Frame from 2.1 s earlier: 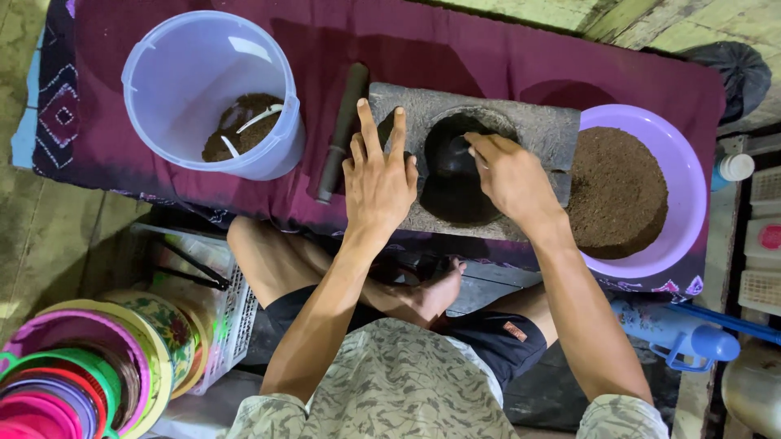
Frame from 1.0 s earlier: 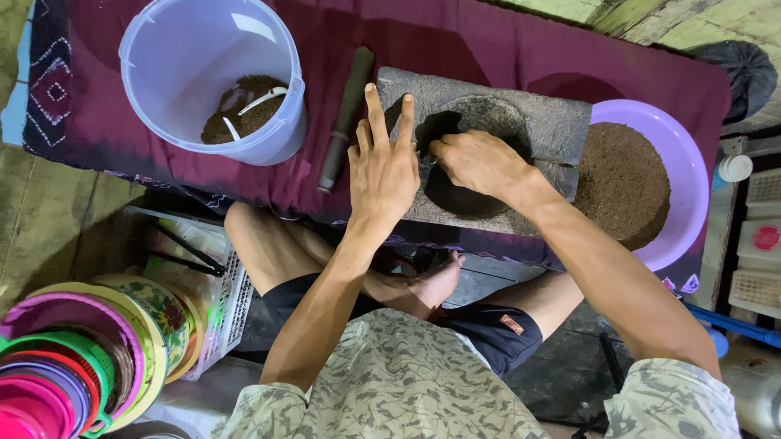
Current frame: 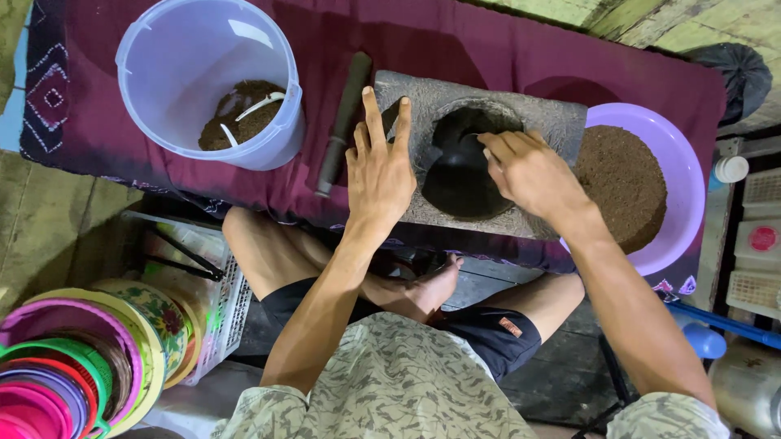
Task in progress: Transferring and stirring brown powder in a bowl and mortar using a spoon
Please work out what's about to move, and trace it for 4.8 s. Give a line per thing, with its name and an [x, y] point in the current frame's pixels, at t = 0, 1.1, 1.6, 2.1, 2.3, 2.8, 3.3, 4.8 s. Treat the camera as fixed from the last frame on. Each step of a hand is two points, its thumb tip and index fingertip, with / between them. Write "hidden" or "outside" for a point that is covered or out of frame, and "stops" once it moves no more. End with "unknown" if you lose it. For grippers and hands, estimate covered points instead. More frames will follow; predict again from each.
metal spoon: [473, 137] [479, 162] [472, 186] [466, 194] [462, 197] [445, 191] [439, 178] [628, 175]
left hand: [397, 160]/[403, 103] [403, 159]/[404, 102] [402, 159]/[404, 103] [401, 160]/[403, 102] [402, 160]/[405, 104] [401, 160]/[404, 102] [403, 159]/[406, 102] [551, 85]/[566, 79]
right hand: [488, 157]/[480, 145] [488, 174]/[489, 171] [472, 200]/[475, 191] [465, 209]/[466, 199] [459, 212]/[461, 201] [439, 214]/[445, 199] [433, 203]/[437, 187] [634, 205]/[619, 189]

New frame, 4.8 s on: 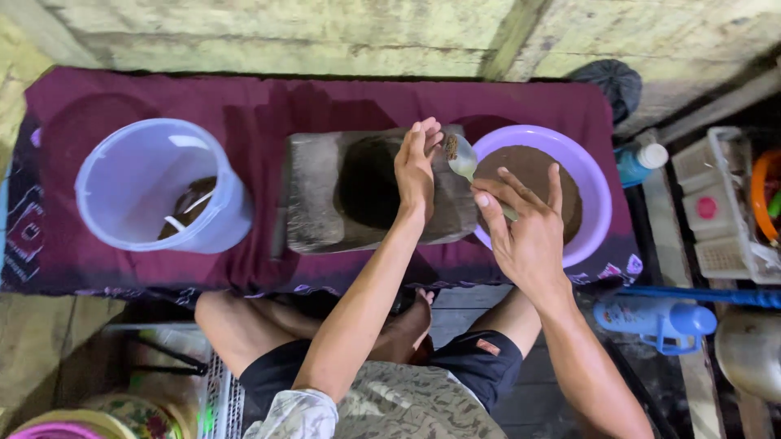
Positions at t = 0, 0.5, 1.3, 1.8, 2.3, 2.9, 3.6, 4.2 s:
metal spoon: [470, 176] [580, 200] [545, 215] [545, 214] [515, 156] [400, 180] [364, 192] [375, 190]
left hand: [417, 126]/[433, 119] [515, 136]/[530, 136] [495, 176]/[512, 172] [497, 186]/[505, 178] [389, 159]/[378, 128] [337, 190]/[315, 152] [335, 198]/[316, 163] [333, 201]/[315, 165]
right hand: [478, 196]/[473, 188] [583, 219]/[575, 210] [534, 239]/[543, 228] [547, 231]/[548, 223] [544, 175]/[532, 163] [405, 184]/[406, 180] [368, 199]/[364, 199] [382, 194]/[364, 195]

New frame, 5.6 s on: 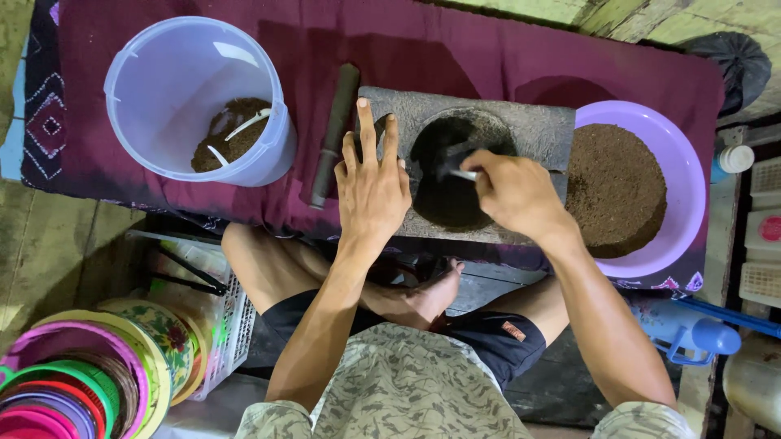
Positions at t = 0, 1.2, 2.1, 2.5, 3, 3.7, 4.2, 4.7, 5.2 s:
metal spoon: [464, 173] [463, 171] [462, 198] [458, 200] [445, 200] [437, 198] [437, 186] [460, 167] [638, 216]
left hand: [397, 166]/[391, 120] [397, 169]/[390, 121] [394, 182]/[388, 121] [391, 179]/[388, 122] [388, 179]/[389, 121] [391, 179]/[388, 120] [389, 172]/[388, 116] [396, 154]/[391, 107] [610, 170]/[635, 142]
right hand: [481, 180]/[469, 171] [485, 183]/[483, 188] [480, 214]/[483, 213] [474, 219]/[477, 217] [460, 218]/[463, 222] [454, 214]/[447, 219] [448, 199]/[447, 196] [475, 184]/[467, 179] [651, 242]/[639, 232]

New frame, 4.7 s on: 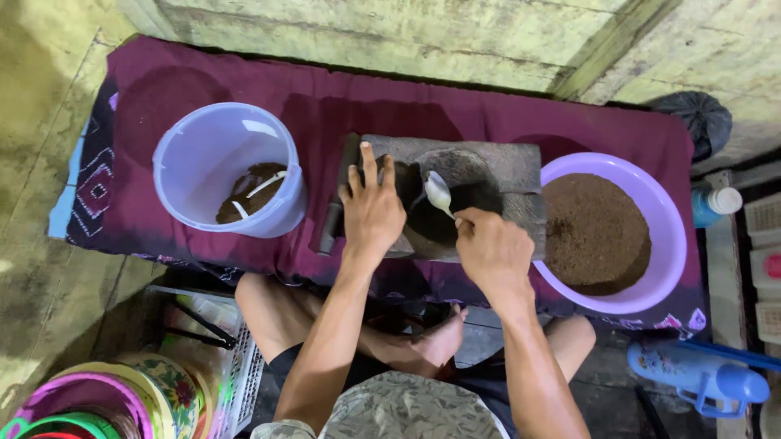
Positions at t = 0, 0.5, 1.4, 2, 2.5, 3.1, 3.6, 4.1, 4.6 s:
metal spoon: [448, 209] [613, 248] [609, 266] [601, 270] [587, 271] [585, 283] stops
rectangular wooden mortar: [447, 196] [447, 196] [447, 196] [447, 196] [447, 196] [436, 199] [440, 198] [429, 198] [417, 190]
left hand: [392, 199]/[387, 161] [578, 206]/[594, 182] [605, 222]/[609, 196] [596, 272]/[609, 266] [573, 291]/[587, 280] [374, 182]/[352, 146] [368, 183]/[355, 140] [353, 183]/[350, 140] [328, 167]/[326, 129]
right hand: [462, 223]/[455, 220] [627, 270]/[617, 262] [628, 284]/[619, 275] [620, 285]/[618, 282] [600, 283]/[611, 285] [525, 194]/[529, 165] [522, 205]/[533, 168] [507, 205]/[514, 161] [502, 196]/[513, 147]

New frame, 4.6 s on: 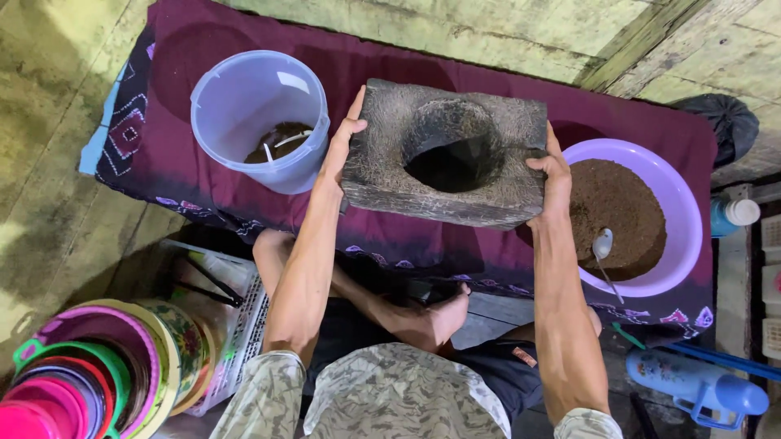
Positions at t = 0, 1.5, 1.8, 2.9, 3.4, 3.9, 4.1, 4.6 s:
left hand: [361, 122]/[362, 87] [415, 71]/[453, 37] [472, 88]/[462, 55] [468, 134]/[458, 96] [476, 127]/[477, 94] [488, 127]/[491, 96] [466, 80]/[498, 19] [492, 97]/[495, 52]
right hand: [529, 164]/[544, 117] [460, 95]/[469, 60] [602, 49]/outside [613, 86]/[560, 12] [661, 93]/[605, 5] [658, 104]/[592, 7] [497, 139]/[484, 105] [519, 126]/[484, 99]

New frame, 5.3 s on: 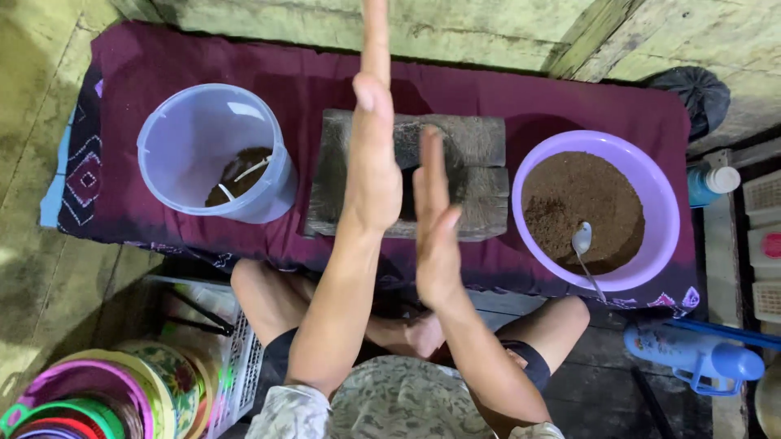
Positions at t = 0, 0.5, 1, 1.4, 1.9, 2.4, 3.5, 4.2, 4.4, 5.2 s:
metal spoon: [582, 257] [582, 257] [582, 257] [582, 257] [590, 243] [585, 252] [586, 249] [565, 223] [561, 213] [584, 216]
left hand: [391, 88]/[392, 16] [395, 158]/[428, 76] [414, 182]/[444, 64] [460, 179]/[461, 120] [603, 240]/[599, 194] [536, 231]/[522, 198] [523, 200]/[515, 176] [526, 201]/[517, 179] [526, 200]/[516, 178] [523, 185]/[516, 174]
right hand: [458, 214]/[430, 140] [508, 149]/[478, 91] [476, 152]/[465, 103] [578, 172]/[544, 84] [603, 223]/[616, 234] [596, 259]/[607, 269] [620, 252]/[618, 252] [593, 228]/[589, 225] [589, 216]/[584, 213] [611, 221]/[609, 219]

